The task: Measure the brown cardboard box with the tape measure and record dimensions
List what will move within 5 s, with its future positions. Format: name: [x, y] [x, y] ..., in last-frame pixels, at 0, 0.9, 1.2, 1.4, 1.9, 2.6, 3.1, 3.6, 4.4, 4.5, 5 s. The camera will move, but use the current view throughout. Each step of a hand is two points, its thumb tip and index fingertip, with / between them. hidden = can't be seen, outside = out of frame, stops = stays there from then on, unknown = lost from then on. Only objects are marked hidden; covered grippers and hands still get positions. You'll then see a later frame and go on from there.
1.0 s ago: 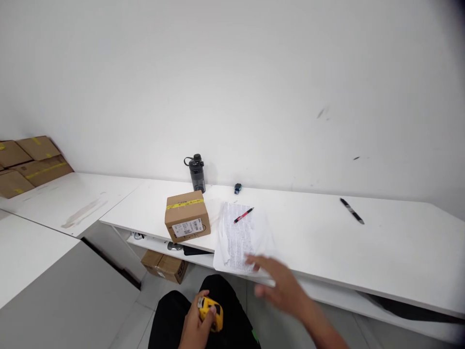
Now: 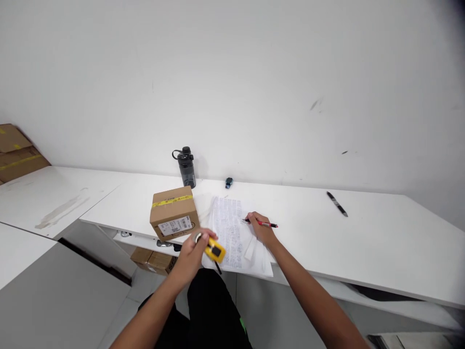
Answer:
yellow tape measure: [213, 249] [223, 211] stops
red and black pen: [261, 223] [258, 220] [259, 220] [259, 220] [259, 219] [260, 219] [261, 219] [263, 218] [244, 210] [244, 209] [249, 201]
left hand: [208, 233]/[215, 237] [226, 219]/[235, 213] [228, 218]/[235, 214] [230, 217]/[234, 213] [233, 217]/[235, 212] [234, 219]/[235, 213] [231, 217]/[235, 213] stops
right hand: [249, 213]/[246, 220] [244, 216]/[244, 226] [246, 215]/[245, 225] [245, 216]/[245, 225] [246, 216]/[246, 226] [247, 216]/[247, 225] [248, 215]/[249, 226] [251, 211]/[249, 219] [252, 214]/[253, 206] stops

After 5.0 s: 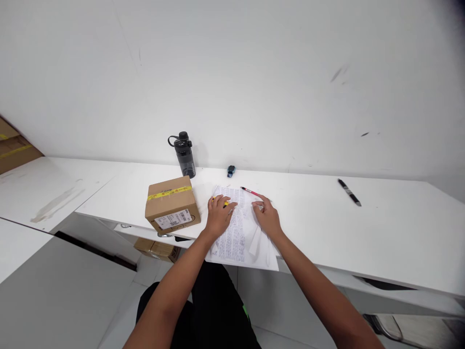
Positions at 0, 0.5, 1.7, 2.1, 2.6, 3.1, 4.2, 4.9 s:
yellow tape measure: [225, 205] [225, 205] [223, 204] [235, 215] [187, 206] [174, 183] [197, 185] [176, 240]
red and black pen: [253, 193] [250, 196] [249, 197] [253, 203] stops
left hand: [231, 209]/[237, 205] [232, 209]/[237, 205] [231, 207]/[235, 202] [237, 205]/[241, 201] [155, 194]/[168, 188] [107, 207]/[116, 215] [152, 188]/[150, 198] [162, 168]/[161, 180]
right hand: [255, 205]/[257, 195] [253, 205]/[254, 198] [252, 206]/[252, 198] [238, 219]/[241, 199] [194, 219]/[190, 198] [178, 190]/[175, 182] [197, 187]/[191, 177] [163, 250]/[173, 230]

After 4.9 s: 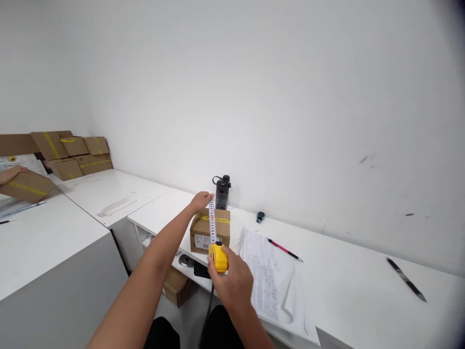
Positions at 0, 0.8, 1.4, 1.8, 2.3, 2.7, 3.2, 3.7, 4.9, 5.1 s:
yellow tape measure: [218, 257] [209, 236] [207, 237] [220, 238] [258, 271] [219, 214] [207, 219] [244, 224] [255, 230] [255, 231]
brown cardboard box with yellow tape and white label: [210, 231] [210, 231] [210, 231] [210, 231] [206, 227] [214, 244] [220, 248] [221, 243] stops
left hand: [214, 195]/[210, 204] [215, 205]/[215, 206] [217, 205]/[212, 212] [228, 214]/[221, 215] [207, 238]/[210, 219] [205, 252]/[199, 233] [208, 230]/[202, 220] [206, 230]/[203, 221] stops
right hand: [213, 258]/[220, 246] [203, 235]/[209, 224] [201, 237]/[209, 224] [214, 245]/[227, 234] [252, 268]/[266, 267] [219, 222]/[217, 205] [208, 223]/[198, 211] [247, 228]/[235, 217] [256, 236]/[246, 222] [256, 237]/[247, 223]

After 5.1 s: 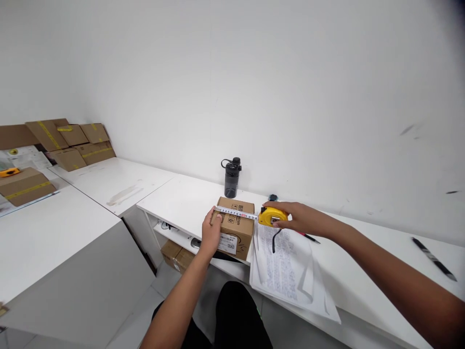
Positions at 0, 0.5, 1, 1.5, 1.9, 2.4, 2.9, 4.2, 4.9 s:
yellow tape measure: [272, 217] [270, 218] [270, 218] [270, 218] [269, 218] [269, 219] [269, 219] [218, 205] outside
left hand: [219, 215]/[216, 206] [219, 215]/[217, 206] [220, 214]/[217, 205] [220, 214]/[217, 206] [220, 215]/[217, 205] [220, 215]/[217, 205] [219, 215]/[217, 206] [218, 215]/[217, 207] [222, 205]/[215, 199]
right hand: [275, 224]/[263, 209] [273, 225]/[262, 209] [272, 225]/[262, 209] [272, 225]/[262, 208] [272, 225]/[260, 208] [271, 224]/[257, 209] [270, 225]/[256, 209] [222, 211]/[212, 197] outside/[359, 313]

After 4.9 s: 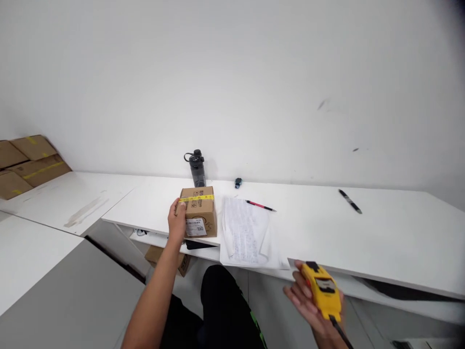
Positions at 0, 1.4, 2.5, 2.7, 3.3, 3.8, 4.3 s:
yellow tape measure: [322, 289] [240, 226] stops
red and black pen: [260, 206] [273, 205] [270, 211] [271, 211] [271, 209] stops
left hand: [182, 201]/[177, 197] [251, 235]/[248, 221] unknown
right hand: [331, 282]/[293, 262] [258, 215]/[260, 215] [257, 213]/[261, 223] [257, 214]/[262, 223] [258, 213]/[264, 224] stops

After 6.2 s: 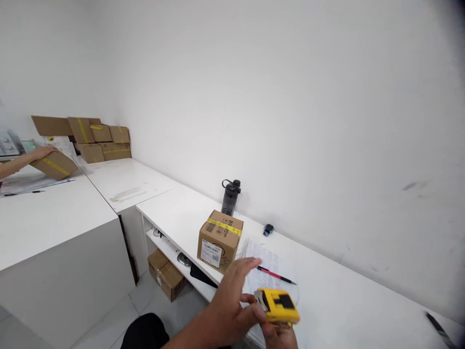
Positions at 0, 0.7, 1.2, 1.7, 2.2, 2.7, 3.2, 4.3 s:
yellow tape measure: [278, 305] [280, 241] [257, 236] [261, 244] [200, 252] [203, 248] [211, 242] [266, 280]
brown cardboard box with yellow tape and white label: [220, 240] [220, 240] [220, 240] [220, 240] [220, 240] [220, 240] [220, 240] [214, 230]
left hand: [263, 312]/[262, 267] [209, 208]/[202, 215] [218, 216]/[212, 223] [216, 205]/[213, 212] [239, 209]/[236, 212] [238, 214]/[232, 215] [240, 214]/[233, 217] [209, 210]/[216, 207]
right hand: [261, 322]/[248, 310] [281, 246]/[293, 232] [258, 241]/[265, 226] [254, 254]/[266, 244] [197, 259]/[209, 237] [199, 256]/[209, 233] [207, 247]/[217, 229] [252, 278]/[279, 282]

